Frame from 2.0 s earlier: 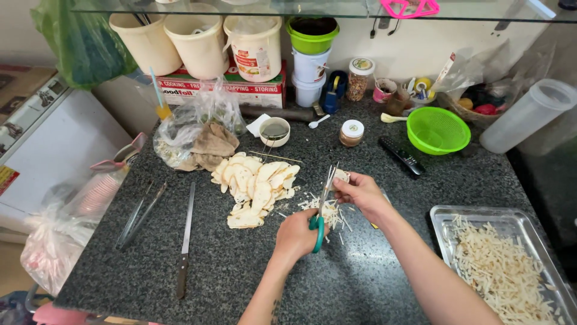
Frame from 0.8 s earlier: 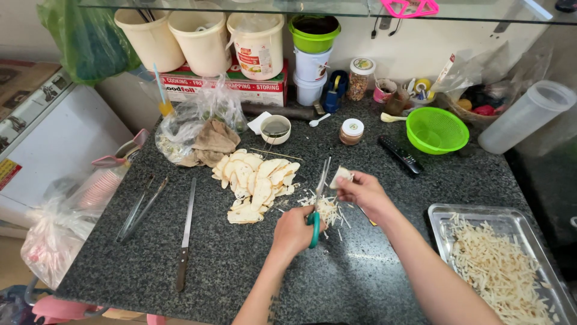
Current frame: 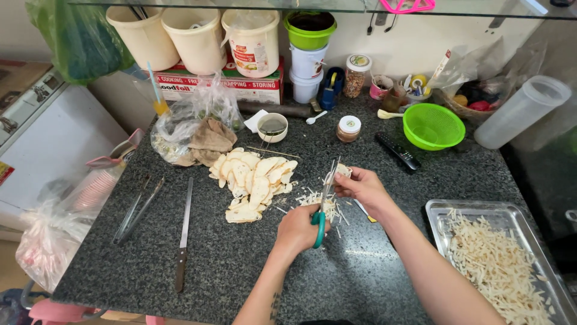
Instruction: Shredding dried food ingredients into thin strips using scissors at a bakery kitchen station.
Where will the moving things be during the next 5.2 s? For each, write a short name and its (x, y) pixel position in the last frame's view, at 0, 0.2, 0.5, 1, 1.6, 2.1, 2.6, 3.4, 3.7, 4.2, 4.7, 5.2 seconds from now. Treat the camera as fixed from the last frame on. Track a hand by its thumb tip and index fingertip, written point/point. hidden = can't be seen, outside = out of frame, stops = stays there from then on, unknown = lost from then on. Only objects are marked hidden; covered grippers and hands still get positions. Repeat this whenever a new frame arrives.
right hand: (334, 175)/(335, 176) (335, 176)/(335, 176) (335, 176)/(336, 177) (342, 169)/(343, 169) (338, 172)/(338, 172) (335, 175)/(336, 176) (338, 175)/(339, 175) (338, 172)/(339, 173) (339, 173)/(340, 174) (335, 177)/(335, 178) (343, 169)/(346, 169) (339, 173)/(340, 174)

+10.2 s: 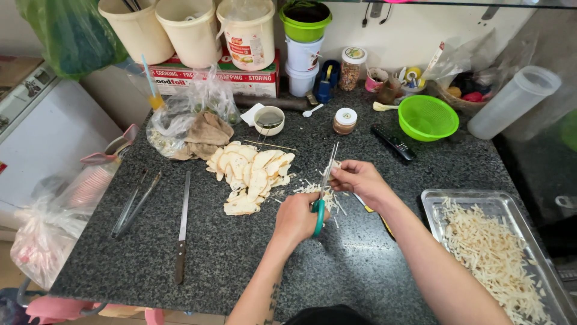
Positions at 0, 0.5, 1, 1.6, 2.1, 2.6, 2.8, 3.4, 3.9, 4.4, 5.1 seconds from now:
left hand: (329, 213)/(324, 201) (327, 216)/(319, 199) (333, 216)/(324, 201) (330, 217)/(324, 213) (327, 217)/(326, 210) (327, 215)/(324, 202) stops
right hand: (332, 170)/(332, 171) (340, 162)/(341, 163) (337, 163)/(337, 164) (336, 163)/(336, 164) (333, 169)/(334, 169) (334, 170)/(335, 169) (337, 164)/(338, 164) (335, 162)/(335, 162) (334, 165)/(336, 166) (332, 170)/(332, 169) (339, 163)/(340, 161)

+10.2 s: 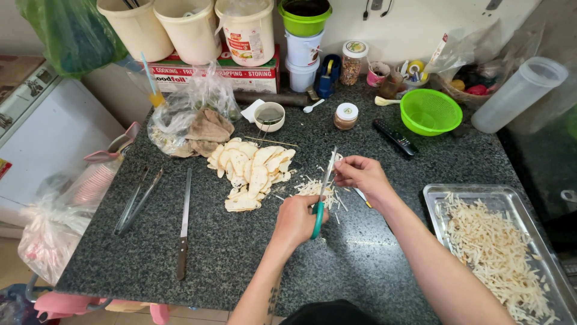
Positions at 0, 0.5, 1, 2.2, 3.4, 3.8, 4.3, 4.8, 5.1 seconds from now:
teal-handled scissors: (322, 195) (322, 198) (323, 198) (318, 195) (323, 202) (323, 202) stops
small pale dried food slice: (337, 159) (339, 160) (338, 160) (338, 162) (336, 163) (335, 163) (334, 165) (334, 172) (335, 166)
left hand: (328, 216)/(325, 201) (331, 217)/(323, 204) (329, 219)/(323, 216) (323, 216)/(320, 201) (330, 222)/(321, 224) (330, 221)/(326, 212) (330, 222)/(325, 211) (325, 228)/(324, 219) (327, 228)/(322, 216)
right hand: (336, 164)/(337, 166) (335, 164)/(337, 165) (336, 165)/(337, 165) (338, 165)/(338, 165) (337, 167)/(336, 167) (337, 167)/(337, 169) (336, 171)/(336, 171) stops

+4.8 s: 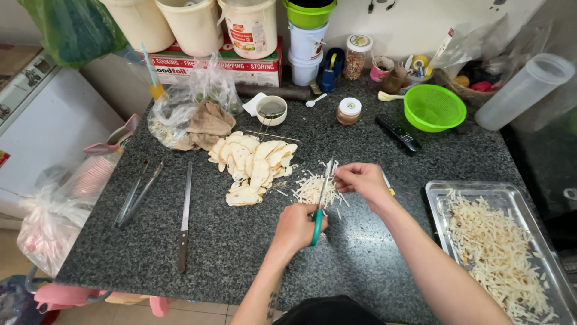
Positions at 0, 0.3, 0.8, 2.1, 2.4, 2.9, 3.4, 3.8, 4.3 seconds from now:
teal-handled scissors: (321, 203) (321, 201) (323, 200) (307, 207) (292, 223) (232, 239) (213, 219) stops
long pale dried food slice: (260, 172) (260, 172) (260, 172) (260, 172) (260, 172) (260, 172) (260, 172) (251, 168) (282, 156)
left hand: (326, 223)/(325, 214) (328, 223)/(322, 212) (329, 221)/(320, 222) (300, 225)/(295, 201) (284, 238)/(276, 212) (246, 252)/(229, 247) (221, 233)/(210, 226) (222, 232)/(214, 223) (222, 231)/(216, 221)
right hand: (337, 172)/(336, 173) (339, 169)/(337, 168) (337, 171)/(334, 171) (354, 176)/(354, 170) (344, 187)/(345, 202) (326, 186)/(326, 177) (274, 180)/(280, 171) (263, 186)/(270, 168) (302, 162)/(302, 159)

